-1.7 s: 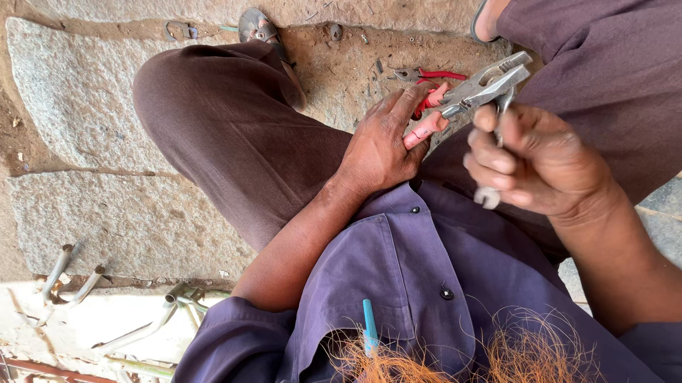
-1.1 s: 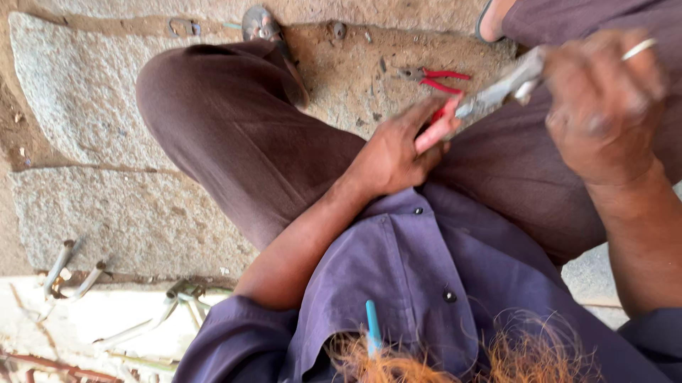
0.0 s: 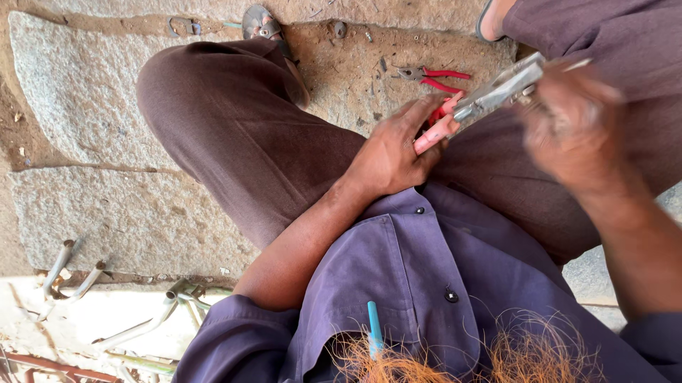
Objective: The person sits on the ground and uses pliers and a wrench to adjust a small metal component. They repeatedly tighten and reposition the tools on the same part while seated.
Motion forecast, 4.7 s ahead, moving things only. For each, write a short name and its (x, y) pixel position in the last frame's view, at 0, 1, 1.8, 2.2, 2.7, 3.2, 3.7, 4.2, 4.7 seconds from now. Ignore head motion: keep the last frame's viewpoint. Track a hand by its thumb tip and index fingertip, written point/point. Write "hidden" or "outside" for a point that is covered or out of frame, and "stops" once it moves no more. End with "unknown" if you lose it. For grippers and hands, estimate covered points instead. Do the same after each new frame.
small silver open-ended wrench: (557, 80) (496, 142) (505, 153) (587, 58) (504, 154) (507, 152) (570, 72) (585, 77) (503, 157)
small metal bolt with nut: (524, 95) hidden hidden (521, 81) (521, 88) (520, 94) (520, 101) (528, 97) (527, 94)
left hand: (444, 145)/(446, 93) (439, 142)/(437, 92) (441, 135)/(432, 84) (448, 146)/(444, 98) (439, 140)/(434, 88) (440, 137)/(433, 85) (446, 146)/(449, 96) (441, 139)/(442, 93) (442, 137)/(436, 87)
right hand: (506, 101)/(505, 86) (497, 137)/(475, 142) (517, 131)/(488, 145) (523, 85)/(526, 71) (516, 130)/(481, 140) (517, 133)/(488, 150) (511, 102)/(509, 87) (560, 94)/(557, 79) (506, 133)/(467, 140)

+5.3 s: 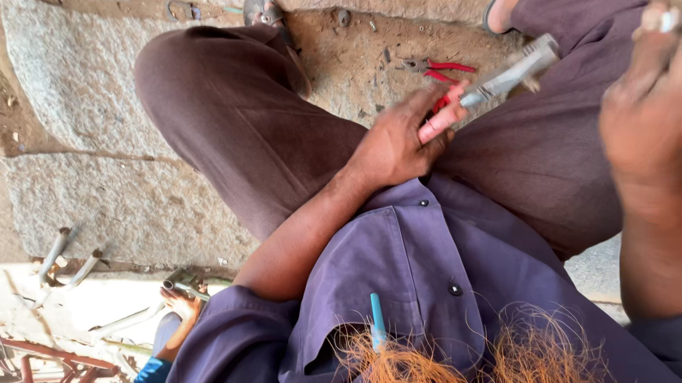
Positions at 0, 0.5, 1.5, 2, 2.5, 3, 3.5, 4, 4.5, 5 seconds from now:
small silver open-ended wrench: (666, 23) (512, 142) (620, 68) (572, 105) (553, 122) (553, 115) (561, 119) (558, 126) (555, 131) (553, 132)
left hand: (450, 137)/(451, 89) (443, 133)/(441, 82) (444, 139)/(447, 89) (446, 135)/(447, 86) (443, 134)/(442, 91) (443, 134)/(440, 90) (452, 136)/(453, 90) (462, 134)/(457, 78) (467, 133)/(462, 75) (466, 138)/(466, 73)
right hand: (548, 86)/(554, 61) (515, 123)/(485, 131) (528, 83)/(538, 79) (546, 87)/(535, 77) (531, 96)/(523, 82) (532, 95)/(522, 84) (533, 94)/(521, 107) (545, 100)/(542, 109) (544, 102)/(540, 115) (550, 104)/(545, 120)

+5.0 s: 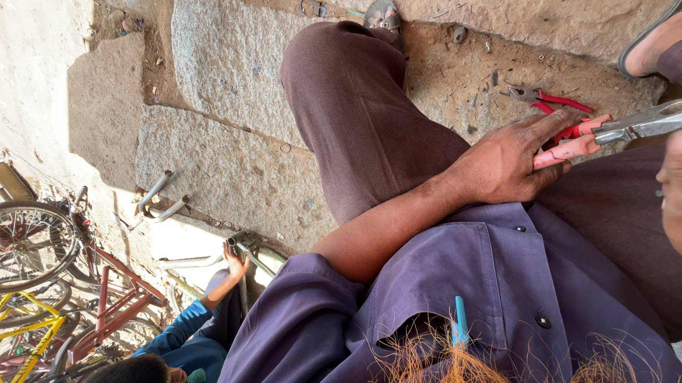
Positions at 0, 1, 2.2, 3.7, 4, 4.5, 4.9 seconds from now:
small silver open-ended wrench: (663, 193) (665, 187) (668, 153) (645, 152) (668, 144) (657, 163) outside
small metal bolt with nut: hidden hidden hidden (620, 120) (623, 121) (635, 118) (645, 116)
left hand: (567, 173)/(589, 108) (560, 170)/(573, 117) (548, 159)/(554, 108) (545, 158)/(554, 107) (545, 158)/(555, 108) (551, 158)/(560, 105) (544, 159)/(554, 110)
right hand: (668, 162)/(655, 179) (664, 155)/(657, 175) (622, 122)/(631, 107) outside/(640, 129) outside/(680, 122) (614, 138)/(624, 138) (651, 129)/(627, 125)

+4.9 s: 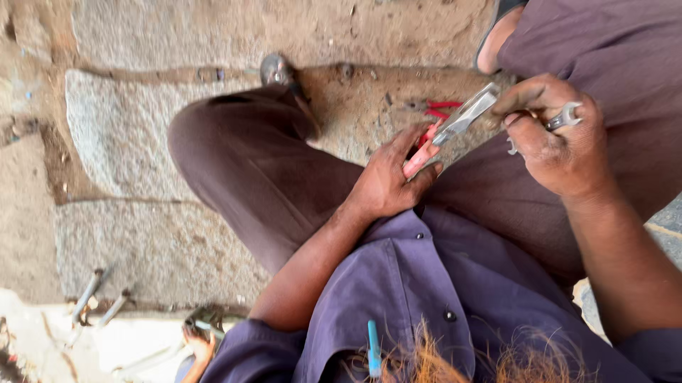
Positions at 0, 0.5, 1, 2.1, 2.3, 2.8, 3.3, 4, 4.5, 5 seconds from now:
small silver open-ended wrench: (549, 127) (542, 131) (521, 140) (521, 136) (550, 118) (564, 114) (572, 122) (529, 146) stops
right hand: (501, 127)/(483, 128) (495, 127)/(483, 132) (487, 138)/(475, 138) (502, 137)/(495, 129) (519, 119)/(508, 134) (525, 120)/(508, 128) (521, 115)/(514, 118) (489, 126)/(492, 125) (488, 126)/(497, 127) (484, 125)/(498, 126)

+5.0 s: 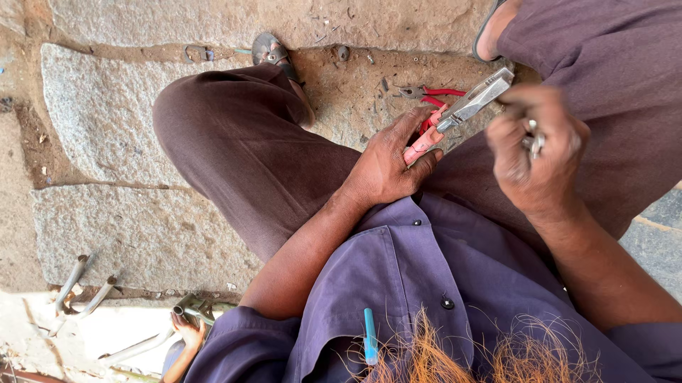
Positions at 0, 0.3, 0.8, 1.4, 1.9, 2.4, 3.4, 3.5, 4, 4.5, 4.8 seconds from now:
small silver open-ended wrench: (535, 139) (539, 137) (533, 144) (525, 152) (529, 153) (529, 152) (537, 146) (526, 148) (518, 142) (541, 85) (540, 77)
right hand: (492, 112)/(504, 114) (461, 137)/(506, 110) (490, 107)/(499, 109) (498, 115)/(506, 117) (500, 115)/(506, 116) (504, 116)/(506, 117) (500, 104)/(492, 123) (497, 104)/(505, 110) (528, 86)/(501, 106) (507, 92)/(509, 78) (486, 110)/(487, 98)

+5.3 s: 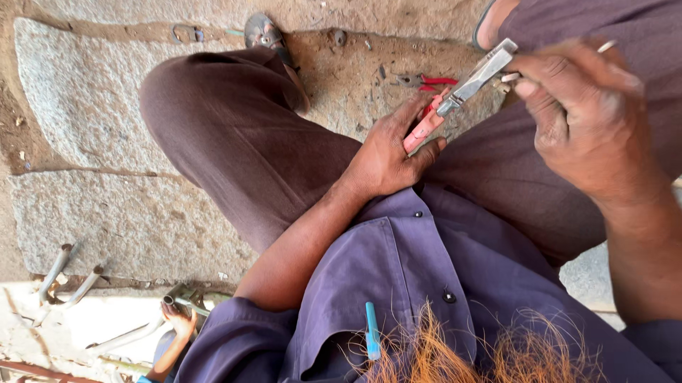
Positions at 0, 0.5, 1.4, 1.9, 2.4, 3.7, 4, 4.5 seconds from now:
small silver open-ended wrench: (558, 62) (478, 163) (467, 124) (583, 64) (483, 157) (559, 62) (440, 155) (549, 61)
small metal bolt with nut: (502, 87) (506, 99) (506, 98) (506, 98) (506, 103) (499, 93) stops
right hand: (503, 101)/(505, 93) (481, 124)/(463, 138) (475, 126)/(464, 128) (521, 83)/(529, 71) (485, 122)/(468, 137) (499, 89)/(521, 67) (463, 135)/(452, 144) (512, 83)/(514, 77)

